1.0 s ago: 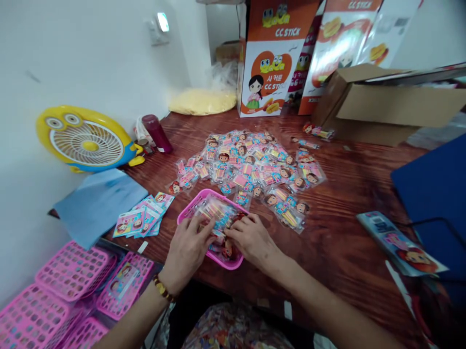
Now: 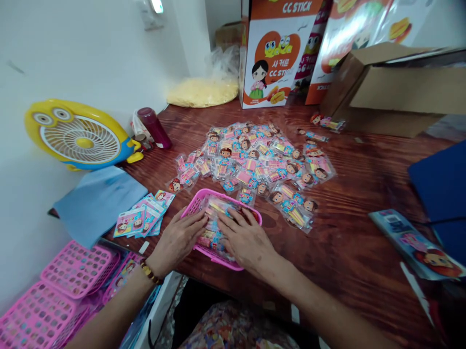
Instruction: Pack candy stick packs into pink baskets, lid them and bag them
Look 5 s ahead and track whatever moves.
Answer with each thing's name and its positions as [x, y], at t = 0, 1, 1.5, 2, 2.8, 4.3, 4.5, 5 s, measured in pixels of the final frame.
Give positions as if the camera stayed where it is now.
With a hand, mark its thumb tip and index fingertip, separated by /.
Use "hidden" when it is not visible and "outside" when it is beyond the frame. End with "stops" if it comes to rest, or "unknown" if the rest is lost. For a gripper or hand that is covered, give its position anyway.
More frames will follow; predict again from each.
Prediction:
pink plastic basket: [221, 229] [211, 222] [199, 218] [185, 201] stops
stack of candy stick packs: [294, 207] [294, 207] [309, 200] [369, 233] [369, 233] [314, 266] [294, 269] [321, 280]
candy stick pack: hidden hidden hidden [287, 230] [287, 230] [240, 250] [237, 251] [233, 253]
left hand: [202, 230]/[210, 220] [197, 229]/[213, 216] [203, 241]/[219, 229] [206, 230]/[214, 215] [258, 207]/[259, 204] [228, 242]/[221, 225] [228, 243]/[221, 229] [217, 255]/[215, 247]
right hand: [219, 239]/[215, 221] [227, 224]/[228, 215] [282, 191]/[279, 187] [290, 199]/[298, 186] [311, 200]/[317, 196] [284, 234]/[292, 226] [277, 245]/[288, 236] [286, 242]/[297, 227]

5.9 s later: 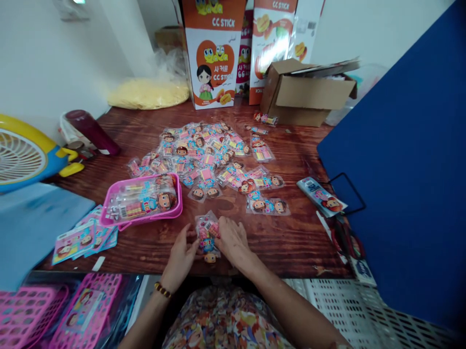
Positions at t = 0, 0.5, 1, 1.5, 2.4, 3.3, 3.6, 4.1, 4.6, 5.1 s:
stack of candy stick packs: [209, 237] [219, 216] [223, 230] [236, 236] [245, 228] [236, 215] stops
bunch of candy stick packs: [240, 178] [240, 178] [240, 178] [240, 178] [240, 178] [250, 182] [257, 170] [255, 188] [250, 173] [255, 189]
left hand: [201, 239]/[194, 226] [215, 237]/[201, 220] [220, 239]/[206, 211] [228, 242]/[215, 214] [219, 239]/[223, 237] stops
right hand: [220, 236]/[220, 226] [231, 225]/[222, 210] [233, 242]/[231, 227] [237, 244]/[234, 236] [252, 202]/[252, 199] [236, 176]/[240, 170] [256, 163]/[256, 160] [229, 170]/[224, 171] [245, 173]/[246, 164] [254, 196]/[255, 187]

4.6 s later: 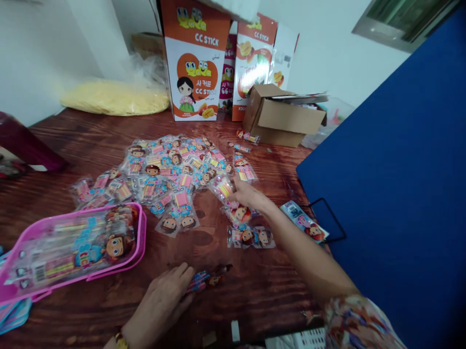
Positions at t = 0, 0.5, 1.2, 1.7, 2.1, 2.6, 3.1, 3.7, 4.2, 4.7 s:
pink plastic basket: [73, 250] [73, 250] [73, 250] [73, 250] [73, 250] [73, 250] [87, 250] [156, 271] [167, 277] [175, 271]
stack of candy stick packs: [204, 279] [204, 280] [203, 280] [202, 291] [196, 296] [192, 283] [168, 318] [210, 242] [160, 276] [172, 272]
bunch of candy stick packs: [232, 199] [236, 215] [249, 207] [205, 240] [197, 273] hidden hidden hidden hidden hidden
left hand: [187, 291]/[193, 286] [187, 290]/[194, 283] [189, 290]/[194, 284] [189, 299]/[196, 288] [187, 298]/[191, 281] [194, 293]/[190, 274] [29, 216]/[42, 217] [130, 347]/[99, 313] outside/[106, 328] [168, 302]/[147, 273]
right hand: [226, 200]/[227, 189] [236, 226]/[237, 214] [254, 220]/[250, 209] [210, 251]/[209, 235] [199, 289]/[195, 275] [200, 294]/[192, 274] [172, 326]/[174, 296] [199, 248]/[206, 228] [152, 289]/[169, 243] [175, 240]/[171, 225]

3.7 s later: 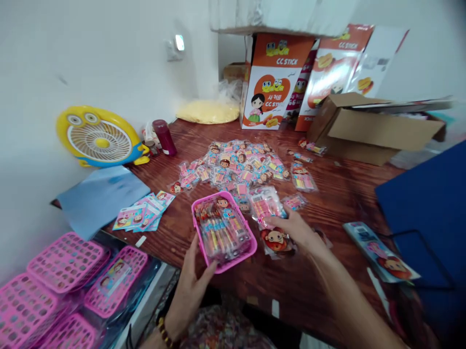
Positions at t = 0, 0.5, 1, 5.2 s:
pink plastic basket: [223, 231] [233, 234] stops
stack of candy stick packs: [271, 220] [234, 227] [240, 229] hidden
left hand: [212, 261]/[196, 236] [216, 261]/[208, 239] [235, 248]/[228, 221] [222, 246]/[228, 241]
right hand: [264, 219]/[267, 211] [231, 231]/[241, 210] [245, 209]/[241, 199] [271, 254]/[263, 259]

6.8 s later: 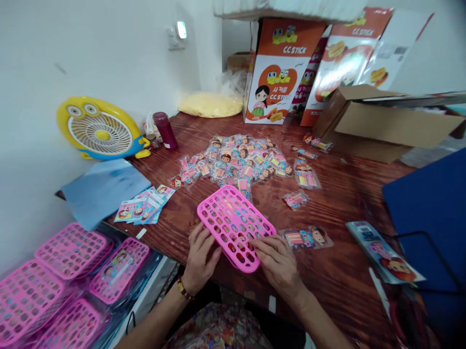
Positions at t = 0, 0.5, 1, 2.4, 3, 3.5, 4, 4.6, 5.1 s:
pink plastic basket: [236, 236] [237, 233] [234, 233] [237, 243] [239, 248] stops
pink perforated basket lid: [236, 227] [237, 226] [235, 228] [238, 238] [239, 242] stops
left hand: [218, 246]/[221, 237] [210, 204]/[211, 192] [217, 199]/[220, 195] [206, 215]/[218, 200] [211, 224]/[224, 214] [230, 211]/[229, 215] [230, 210]/[226, 216] [230, 209]/[228, 213] [229, 209]/[227, 212]
right hand: [260, 253]/[252, 256] [260, 255]/[250, 257] [244, 239]/[245, 228] [262, 235]/[260, 215] [271, 230]/[267, 216] [276, 230]/[272, 222] [278, 231]/[273, 223] [274, 231]/[261, 218] [271, 230]/[263, 221]

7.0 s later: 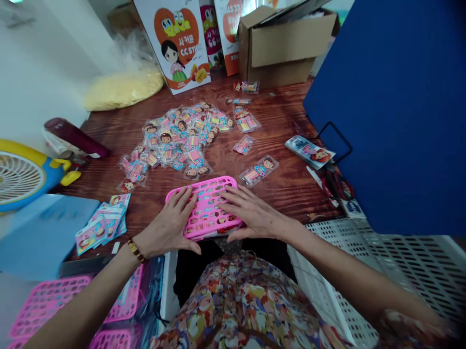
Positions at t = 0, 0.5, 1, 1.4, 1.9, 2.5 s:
left hand: [200, 253]/[199, 195] [200, 239]/[198, 199] [201, 238]/[198, 200] [201, 238]/[199, 203] [203, 241]/[200, 203] [202, 236]/[200, 204]
right hand: [228, 232]/[218, 205] [227, 225]/[216, 209] [218, 214]/[215, 210] [225, 230]/[215, 214] [228, 225]/[216, 215] [219, 229]/[219, 215]

